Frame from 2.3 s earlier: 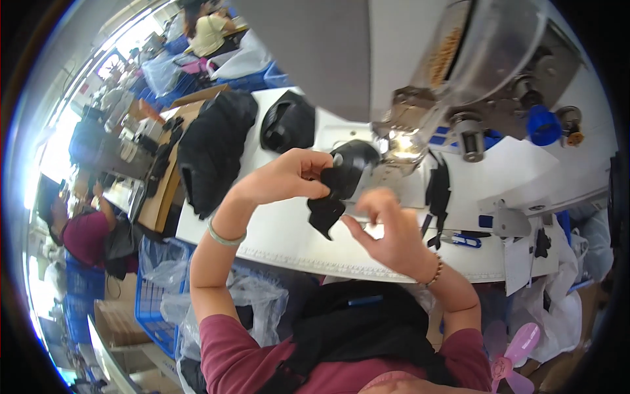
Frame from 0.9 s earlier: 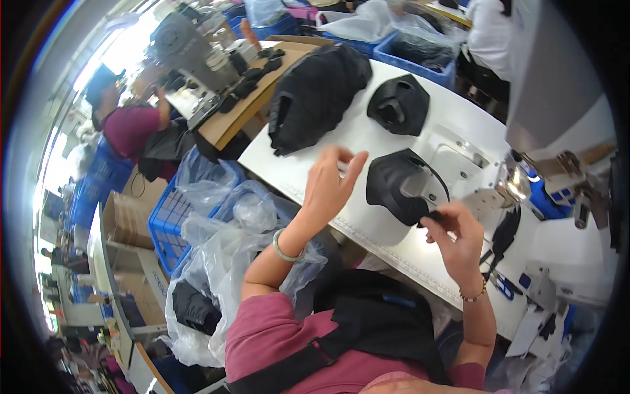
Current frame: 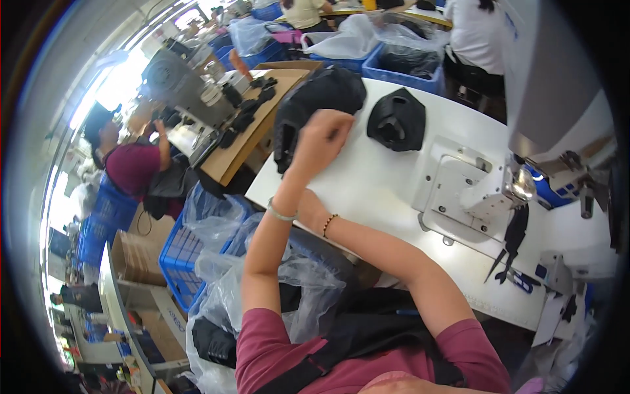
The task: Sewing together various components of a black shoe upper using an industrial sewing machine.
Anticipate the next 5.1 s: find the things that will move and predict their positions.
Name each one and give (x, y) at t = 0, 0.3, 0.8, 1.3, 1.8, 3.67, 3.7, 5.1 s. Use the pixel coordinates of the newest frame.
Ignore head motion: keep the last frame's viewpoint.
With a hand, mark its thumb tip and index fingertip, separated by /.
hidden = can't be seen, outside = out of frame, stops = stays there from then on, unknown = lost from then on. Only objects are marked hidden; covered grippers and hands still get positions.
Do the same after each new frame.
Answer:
black fabric upper piece: (397, 120) (397, 120) (389, 118) (392, 115) (386, 118) (496, 191) (498, 190) (504, 198)
left hand: (347, 127)/(346, 118) (413, 126)/(400, 118) (414, 120)/(398, 110) (413, 119)/(402, 107) (405, 119)/(396, 112) (483, 174)/(470, 183) (487, 166)/(473, 174) (461, 189)/(472, 188)
right hand: (287, 202)/(283, 190) (351, 242)/(347, 229) (407, 230)/(402, 219) (416, 226)/(412, 220) (416, 227)/(412, 220) (492, 211)/(480, 223) (498, 205)/(483, 220) (499, 272)/(504, 273)

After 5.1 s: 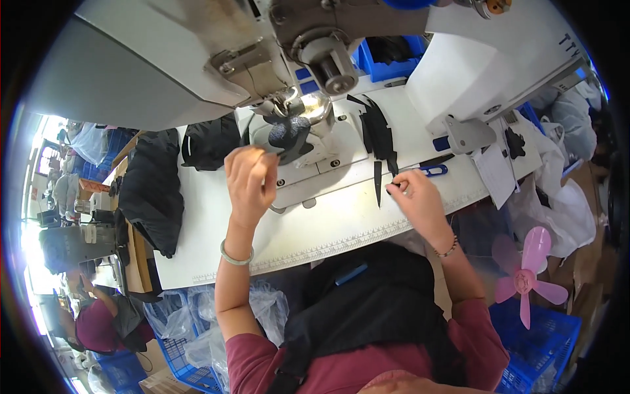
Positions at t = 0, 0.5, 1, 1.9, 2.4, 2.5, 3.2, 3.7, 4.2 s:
black fabric upper piece: (282, 138) (282, 138) (282, 138) (282, 138) (282, 138) (282, 138) (282, 138) (282, 138) (286, 158)
short black webbing strap: (378, 182) (374, 184) (371, 203) (356, 195) (351, 192) (348, 192) (332, 178) (277, 145) (293, 133)
left hand: (272, 160)/(271, 156) (352, 201)/(364, 183) (355, 198)/(367, 185) (350, 196)/(349, 185) (341, 192)/(340, 184) (342, 196)/(341, 193) (323, 181)/(320, 180) (264, 153)/(265, 151) (276, 132)/(280, 135)
right hand: (391, 185)/(398, 182) (378, 194)/(388, 189) (373, 203)/(369, 199) (358, 193)/(363, 186) (355, 191)/(356, 187) (355, 192)/(356, 188) (347, 190)/(347, 169) (324, 164)/(336, 149) (310, 142)/(326, 139)

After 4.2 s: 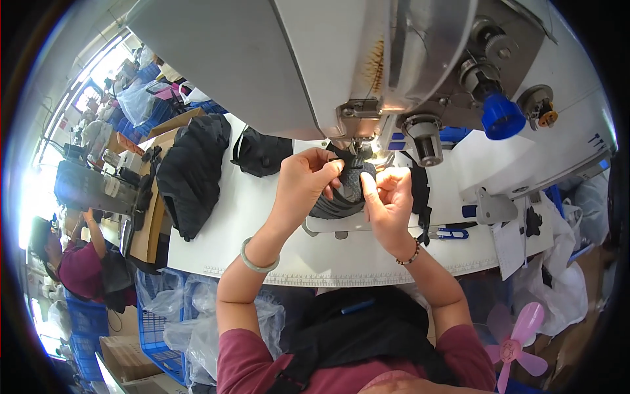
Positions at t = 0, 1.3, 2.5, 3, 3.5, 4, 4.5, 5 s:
black fabric upper piece: (344, 189) (342, 186) (336, 189) (339, 194) (304, 209) (271, 219) (281, 218) (273, 243)
short black webbing strap: (352, 168) (351, 167) hidden hidden hidden hidden (292, 233) hidden
left hand: (338, 163)/(340, 166) (341, 164)/(339, 167) (332, 151)/(336, 153) (336, 148)/(337, 150) (291, 228)/(290, 213) (267, 215)/(268, 179) (272, 217)/(260, 202) (232, 237)/(251, 239)
right hand: (364, 180)/(378, 182) (361, 182)/(360, 166) (362, 182)/(372, 175) (365, 183)/(384, 158) (320, 225)/(314, 182) (292, 213)/(280, 201) (315, 247)/(296, 244) (293, 291)/(276, 290)

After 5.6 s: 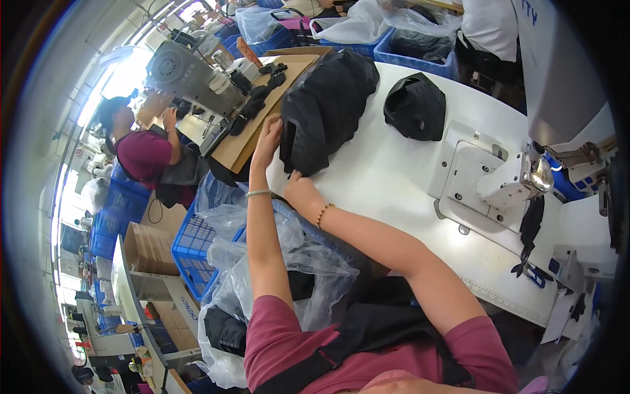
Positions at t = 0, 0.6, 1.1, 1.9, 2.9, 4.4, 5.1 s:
black fabric upper piece: (307, 133) (324, 121) stops
black fabric upper piece: (414, 107) (421, 106) (453, 127) (511, 181) (503, 173) stops
short black webbing strap: hidden hidden hidden hidden hidden (497, 257) (513, 254)
left hand: (279, 120)/(283, 119) (418, 108)/(399, 105) (437, 136)/(438, 126) (509, 148)/(505, 158) (485, 196)/(498, 193) (497, 250)/(497, 238) (506, 242)/(521, 238)
right hand: (295, 194)/(295, 183) (356, 218)/(354, 209) (458, 206)/(449, 188) (518, 191)/(517, 199) (531, 260)/(533, 259) (502, 264)/(498, 261) (515, 255)/(515, 249)

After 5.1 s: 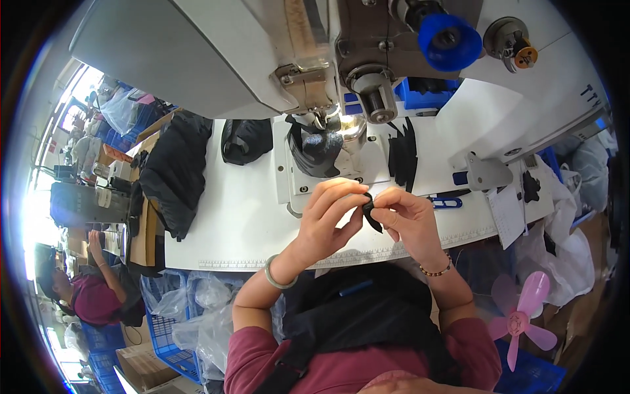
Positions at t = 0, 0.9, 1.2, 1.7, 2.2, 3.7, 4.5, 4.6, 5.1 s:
black fabric upper piece: (315, 149) (315, 149) (315, 149) (315, 149) (315, 149) (322, 161) (324, 157) stops
short black webbing strap: (371, 214) (363, 206) (361, 206) (365, 213) (357, 202) (328, 143) stops
left hand: (359, 206)/(366, 196) (355, 202)/(354, 194) (352, 201)/(351, 194) (357, 205)/(355, 202) (356, 206)/(355, 205) (314, 141)/(314, 147) (321, 138)/(321, 146) (319, 138)/(319, 145) (315, 133)/(313, 141)
right hand: (374, 213)/(373, 207) (365, 200)/(369, 196) (361, 202)/(365, 198) (365, 207)/(368, 204) (367, 204)/(366, 194) (338, 155)/(359, 165) (341, 161)/(338, 138) stops

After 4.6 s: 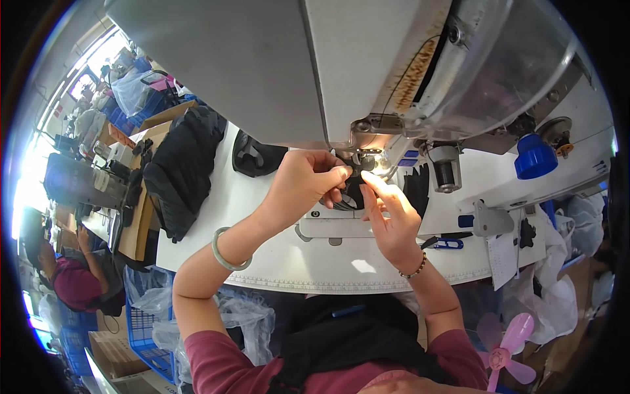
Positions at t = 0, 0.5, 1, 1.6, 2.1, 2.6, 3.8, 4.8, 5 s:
black fabric upper piece: (348, 189) (346, 186) (346, 186) (344, 194) (341, 193) (332, 199) (283, 221) (257, 228) (225, 235)
short black webbing strap: (356, 174) (356, 171) (357, 171) (354, 175) hidden hidden hidden (285, 257) (222, 291)
left hand: (348, 170)/(345, 177) (345, 164)/(341, 172) (346, 168)/(341, 178) (344, 166)/(344, 171) (331, 157)/(325, 162) (328, 175)/(324, 180) (282, 214)/(281, 187) (230, 230)/(239, 237) (187, 239)/(194, 230)
right hand: (363, 198)/(365, 175) (362, 197)/(362, 177) (362, 197)/(363, 177) (363, 195)/(364, 177) (371, 188)/(385, 188) (337, 223)/(358, 219) (296, 215)/(295, 204) (280, 266)/(275, 255) (244, 294)/(228, 288)

